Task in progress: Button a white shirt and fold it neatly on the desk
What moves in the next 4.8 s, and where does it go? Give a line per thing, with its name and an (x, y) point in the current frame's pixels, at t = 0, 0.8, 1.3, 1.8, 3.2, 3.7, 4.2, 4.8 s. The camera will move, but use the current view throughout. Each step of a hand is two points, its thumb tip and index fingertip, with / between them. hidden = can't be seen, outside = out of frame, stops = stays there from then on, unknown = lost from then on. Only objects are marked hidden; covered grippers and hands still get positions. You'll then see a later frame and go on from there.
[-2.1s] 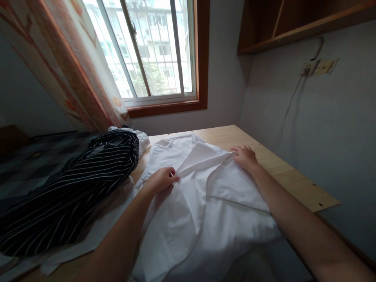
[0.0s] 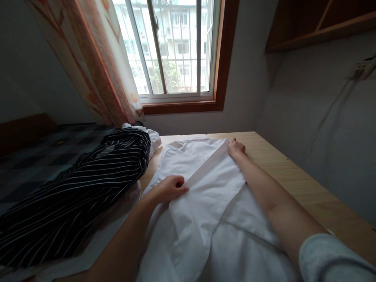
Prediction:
white long-sleeved shirt: (210, 205) (210, 203) (215, 209) (216, 212) (210, 212) (215, 208) (219, 203) (219, 200)
left hand: (188, 190)/(178, 190) (186, 194)/(177, 195) (186, 193)/(177, 193) (185, 193)/(175, 191) (177, 198)/(167, 195) (185, 191)/(179, 194) (190, 184)/(185, 189) (189, 178)/(184, 183)

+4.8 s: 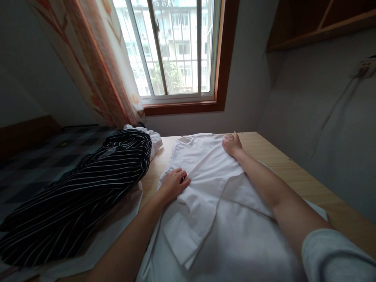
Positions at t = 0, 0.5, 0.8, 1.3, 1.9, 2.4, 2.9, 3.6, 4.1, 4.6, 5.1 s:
white long-sleeved shirt: (220, 201) (218, 206) (217, 209) (220, 209) (222, 209) (219, 207) (218, 208) (219, 208) (217, 204) stops
left hand: (190, 179)/(185, 184) (190, 177)/(180, 187) (189, 194)/(180, 202) (188, 212)/(180, 210) (158, 222)/(152, 219) (210, 178)/(212, 168) (209, 212)/(213, 192) (209, 215)/(214, 194) unknown
right hand: (222, 144)/(222, 143) (223, 168)/(224, 159) (223, 167)/(224, 159) (223, 162)/(224, 155) (223, 161)/(225, 155) (223, 161)/(224, 154) (227, 160)/(226, 155) (211, 168)/(211, 160) (230, 156)/(234, 151) (239, 151)/(241, 147) (204, 171)/(201, 163)

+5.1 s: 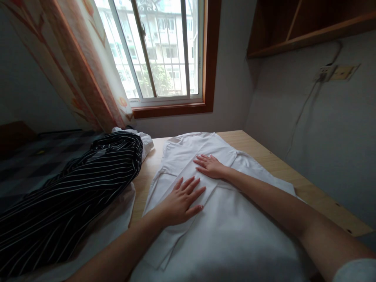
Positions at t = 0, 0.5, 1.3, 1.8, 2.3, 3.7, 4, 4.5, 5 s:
right hand: (196, 169)/(193, 162) (203, 150)/(205, 145) (207, 143)/(211, 139) (208, 141)/(212, 137) (209, 139)/(212, 135) unknown

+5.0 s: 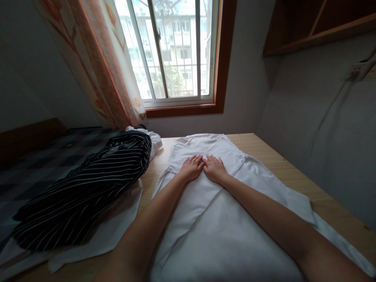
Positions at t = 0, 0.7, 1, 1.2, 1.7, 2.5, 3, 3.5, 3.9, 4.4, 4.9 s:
left hand: (203, 163)/(202, 157) (191, 153)/(186, 148) (189, 150)/(183, 145) (189, 149)/(183, 145) (185, 146)/(177, 143) (184, 146)/(177, 142) (180, 145)/(174, 139) (208, 182)/(207, 170) (195, 209)/(197, 188) unknown

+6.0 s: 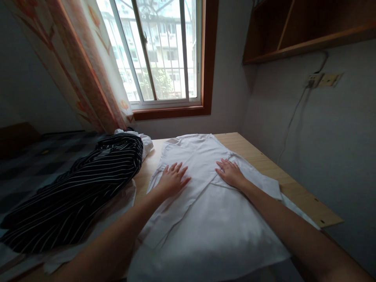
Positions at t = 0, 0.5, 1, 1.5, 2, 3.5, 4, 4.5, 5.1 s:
white long-sleeved shirt: (206, 199) (206, 195) (207, 191) (211, 193) (208, 193) hidden (212, 189) (212, 188) (211, 184)
left hand: (191, 179)/(188, 169) (200, 175)/(196, 166) (200, 176)/(197, 166) unknown
right hand: (217, 170)/(217, 163) (219, 153)/(218, 147) (213, 140)/(217, 140) (213, 138)/(213, 136) (201, 158)/(199, 148) unknown

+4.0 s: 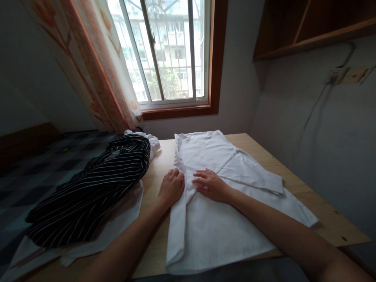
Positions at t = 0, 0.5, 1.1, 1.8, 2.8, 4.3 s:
white long-sleeved shirt: (219, 193) (218, 192) (217, 187) (217, 183) (216, 183) (219, 194)
left hand: (183, 179)/(184, 177) (185, 172)/(183, 163) (187, 151)/(178, 143) (189, 145)/(181, 141) (181, 137)/(179, 133) (188, 185)/(186, 174)
right hand: (196, 188)/(191, 184) (191, 215)/(182, 214) (191, 215)/(182, 215) (191, 213)/(183, 214) (193, 213)/(184, 214) (223, 177)/(219, 176)

